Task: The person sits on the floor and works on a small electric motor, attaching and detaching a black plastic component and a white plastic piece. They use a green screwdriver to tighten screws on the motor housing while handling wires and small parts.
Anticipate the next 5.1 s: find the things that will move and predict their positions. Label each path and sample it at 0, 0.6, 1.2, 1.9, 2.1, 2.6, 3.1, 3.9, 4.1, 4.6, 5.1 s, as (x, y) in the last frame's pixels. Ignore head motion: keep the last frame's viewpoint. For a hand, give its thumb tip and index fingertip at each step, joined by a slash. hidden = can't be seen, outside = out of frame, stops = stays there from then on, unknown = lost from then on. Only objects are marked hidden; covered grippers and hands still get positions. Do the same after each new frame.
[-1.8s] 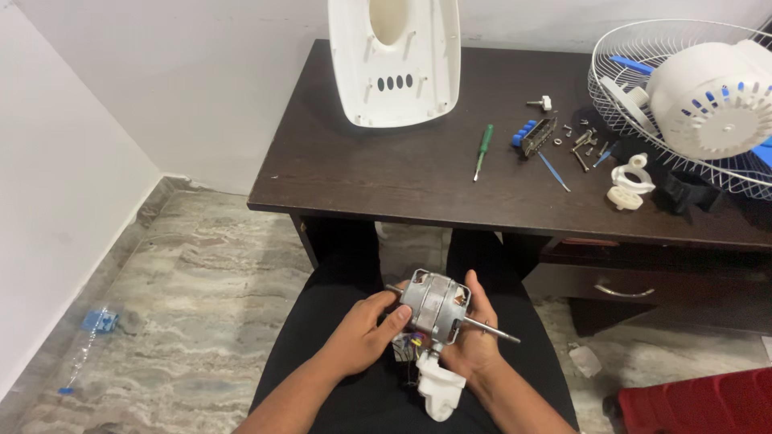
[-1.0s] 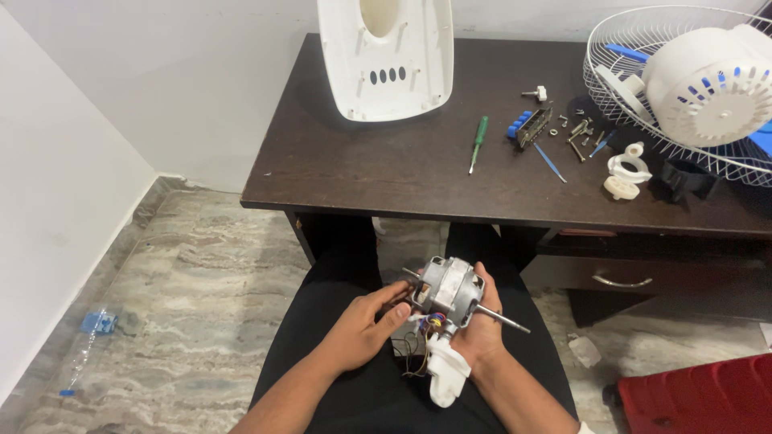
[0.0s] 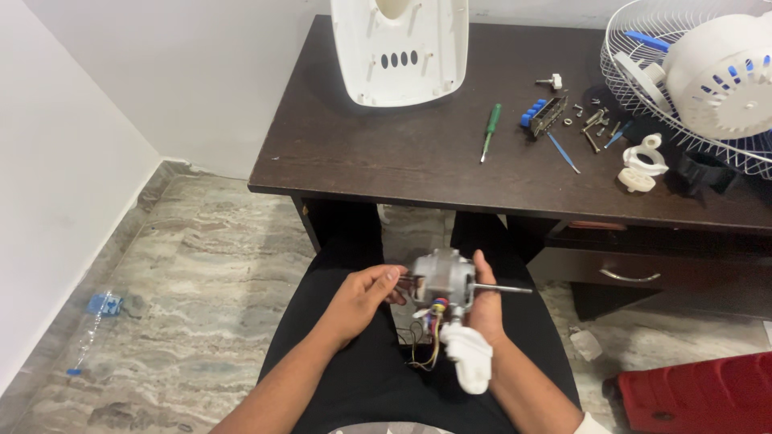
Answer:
silver fan motor with white bracket and wires: (443, 281) (467, 278) (428, 311) (417, 310) (411, 315) (403, 320) (399, 312) (406, 312) (406, 312) (415, 311) (427, 310)
left hand: (395, 274)/(408, 274) (405, 289)/(417, 287) (405, 351)/(437, 309) (401, 329)/(418, 292) (393, 319)/(415, 300) (392, 330)/(423, 285) (394, 326)/(414, 266) (417, 346)/(412, 281) (424, 345)/(415, 280) (436, 353)/(413, 261) (393, 284)/(412, 292)
right hand: (481, 253)/(434, 266) (501, 251)/(442, 264) (444, 339)/(446, 267) (390, 359)/(444, 273) (385, 365)/(436, 283) (378, 369)/(426, 301) (387, 346)/(420, 301) (437, 287)/(408, 293) (430, 290)/(408, 293) (433, 292)/(417, 287) (451, 296)/(437, 273)

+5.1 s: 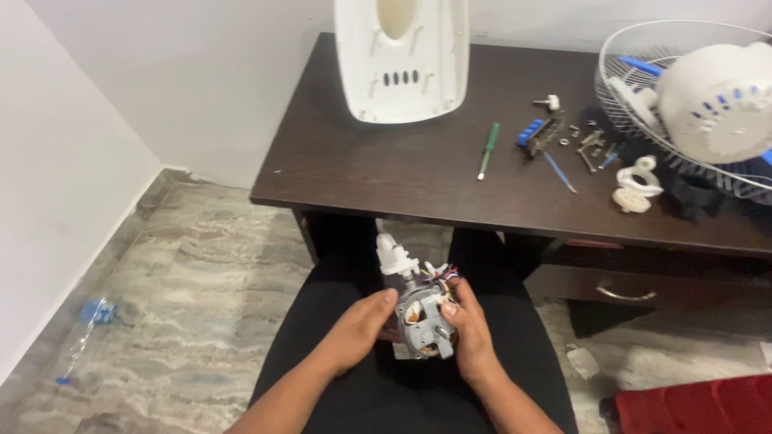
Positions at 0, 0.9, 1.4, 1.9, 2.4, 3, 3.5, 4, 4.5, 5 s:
silver fan motor with white bracket and wires: (425, 319) (407, 320) (394, 307) (396, 310) (397, 304) (392, 296) (394, 300) (393, 298) (393, 299) (395, 310)
black plastic gearbox housing: (698, 197) (698, 197) (698, 197) (644, 249) (438, 304) (442, 297) (465, 292) (462, 298) (454, 289) (413, 314)
left hand: (391, 292)/(410, 301) (395, 327)/(405, 322) (373, 271)/(412, 295) (379, 278)/(413, 297) (383, 274)/(412, 283) (369, 263)/(406, 281) (373, 267)/(406, 284) (376, 266)/(406, 287) (376, 266)/(404, 281) (389, 280)/(412, 287)
right hand: (449, 307)/(435, 283) (418, 316)/(444, 279) (709, 197)/outside (617, 266)/(680, 247) (436, 323)/(453, 288) (455, 303)/(447, 290) (489, 292)/(462, 270) (491, 286)/(454, 271) (449, 303)/(454, 269) (415, 336)/(408, 314)

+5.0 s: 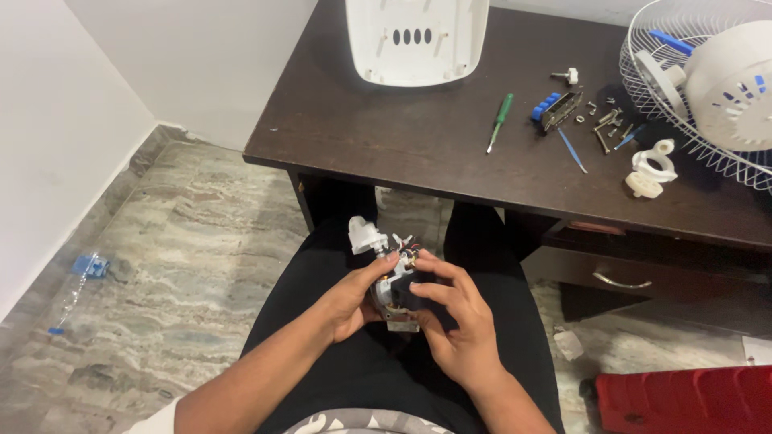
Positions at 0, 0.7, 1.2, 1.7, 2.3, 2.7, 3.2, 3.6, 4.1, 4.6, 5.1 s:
silver fan motor with white bracket and wires: (394, 285) (387, 268) (375, 258) (382, 265) (382, 269) (385, 267) (381, 263) (382, 260) (389, 264) (390, 267) (391, 271)
black plastic gearbox housing: (414, 289) (407, 292) (402, 288) (389, 299) (385, 305) (395, 301) (402, 283) (403, 285) (417, 280) stops
left hand: (390, 254)/(413, 263) (391, 261)/(400, 260) (383, 263)/(383, 244) (361, 262)/(384, 243) (359, 271)/(386, 243) (370, 269)/(381, 243) (374, 253)/(385, 245) (378, 256)/(387, 248) (391, 274)/(393, 251) (399, 289)/(400, 252) (398, 285)/(405, 258)
right hand: (414, 312)/(410, 289) (401, 318)/(428, 265) (401, 319)/(418, 270) (387, 331)/(431, 277) (380, 341)/(401, 297) (382, 330)/(417, 302) (407, 306)/(425, 272) (398, 303)/(418, 286) (414, 295)/(425, 281) (414, 294)/(428, 286) (414, 296)/(431, 286)

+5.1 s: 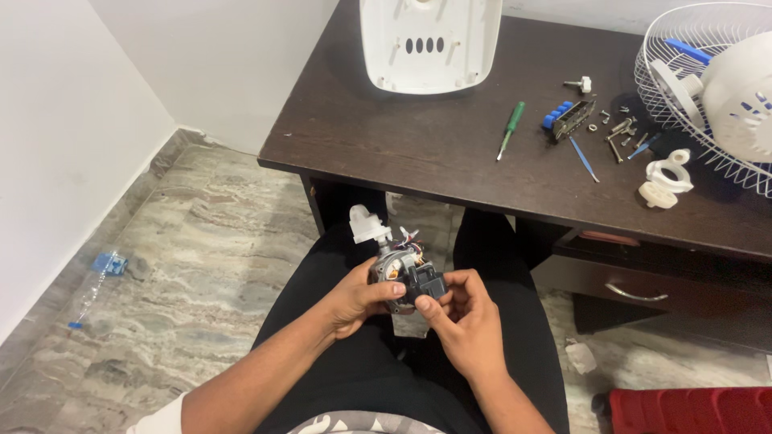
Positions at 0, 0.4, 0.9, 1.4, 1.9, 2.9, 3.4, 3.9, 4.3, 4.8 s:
silver fan motor with white bracket and wires: (397, 274) (399, 279) (407, 297) (408, 301) (407, 301) (393, 282) (394, 280) stops
black plastic gearbox housing: (423, 285) (419, 282) (417, 277) (420, 271) (418, 274) (389, 256) (389, 252) (386, 245) (390, 246) (393, 248)
white oscillation knob shaft with black cover: (678, 158) (678, 158) (678, 158) (678, 158) (678, 158) (678, 158) (683, 167) (706, 138) (428, 284) (403, 287)
left hand: (404, 288)/(411, 261) (397, 283)/(416, 267) (392, 270)/(423, 288) (396, 258)/(428, 297) (390, 263)/(423, 303) (366, 259)/(408, 257) (361, 250)/(410, 277) (359, 242)/(407, 268) (362, 244)/(406, 278) (365, 249)/(404, 274)
right hand: (419, 299)/(436, 289) (445, 289)/(447, 276) (424, 300)/(434, 261) (429, 293)/(436, 265) (426, 297)/(435, 269) (692, 171)/(729, 158) (666, 162)/(674, 166) (664, 192)/(674, 187) (430, 330)/(435, 321) (406, 325)/(412, 316)

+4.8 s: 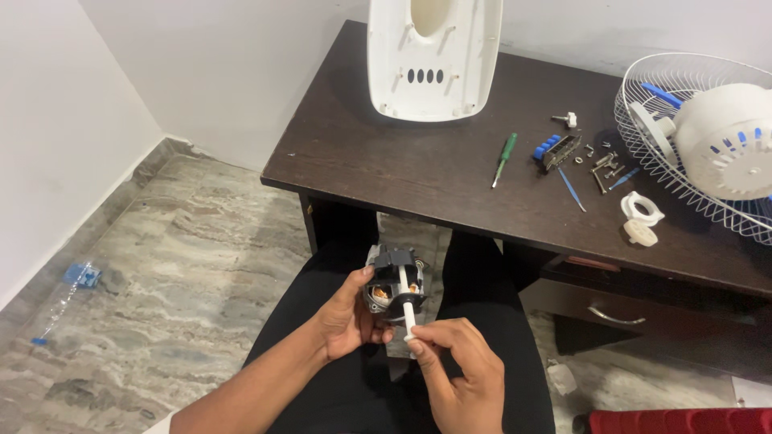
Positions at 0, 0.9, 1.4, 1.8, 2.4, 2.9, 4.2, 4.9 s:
silver fan motor with white bracket and wires: (393, 291) (394, 289) (395, 297) (397, 296) (393, 302) (401, 312) stops
black plastic gearbox housing: (394, 264) (396, 261) (400, 268) (402, 266) (402, 266) (415, 277) (419, 289) (422, 312)
white oscillation knob shaft with black cover: (407, 303) (409, 298) (406, 294) (409, 291) (416, 291) (434, 310) (432, 314) (436, 339)
left hand: (368, 264)/(404, 290) (368, 264)/(404, 292) (375, 264)/(415, 287) (378, 261)/(407, 295) (377, 267)/(415, 288) (391, 273)/(415, 312) (396, 289)/(411, 313) (401, 313)/(411, 300)
right hand: (410, 340)/(415, 331) (404, 341)/(406, 324) (404, 327)/(403, 321) (398, 333)/(396, 312) (420, 312)/(421, 304) (411, 306)/(438, 284) (407, 313)/(425, 275) (444, 310)/(441, 276)

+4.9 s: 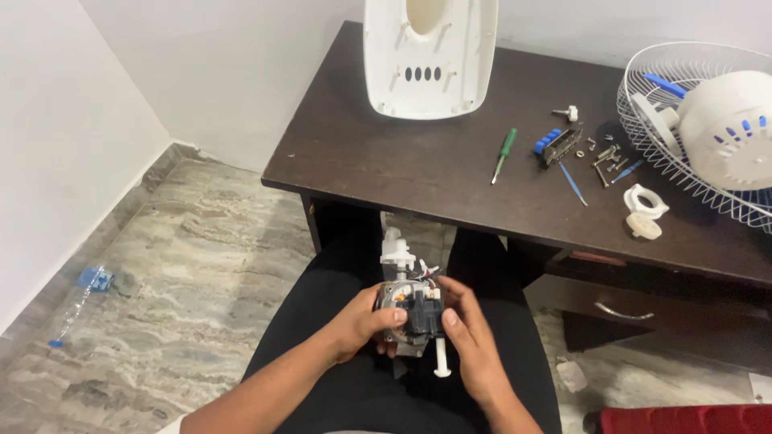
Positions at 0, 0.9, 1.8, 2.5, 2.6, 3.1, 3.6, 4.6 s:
silver fan motor with white bracket and wires: (404, 311) (421, 315) (436, 336) (427, 301) (425, 302) (416, 289) (400, 277) (405, 280)
black plastic gearbox housing: (425, 312) (457, 302) (471, 314) (456, 269) (455, 265) (435, 253) (423, 238) (435, 235)
white oscillation knob shaft with black cover: (439, 339) (466, 325) (486, 332) (471, 276) (467, 274) (439, 245) (415, 225) (426, 221)
left hand: (403, 313)/(414, 300) (436, 282)/(426, 335) (448, 340)/(469, 283) (435, 302)/(456, 256) (436, 310)/(452, 268) (415, 273)/(427, 258) (388, 249)/(403, 240) (393, 243)/(411, 235)
right hand: (446, 310)/(443, 276) (478, 282)/(419, 296) (494, 300)/(428, 314) (481, 249)/(405, 291) (477, 251)/(405, 292) (472, 279)/(446, 294) (421, 321)/(421, 311) (419, 343)/(402, 318)

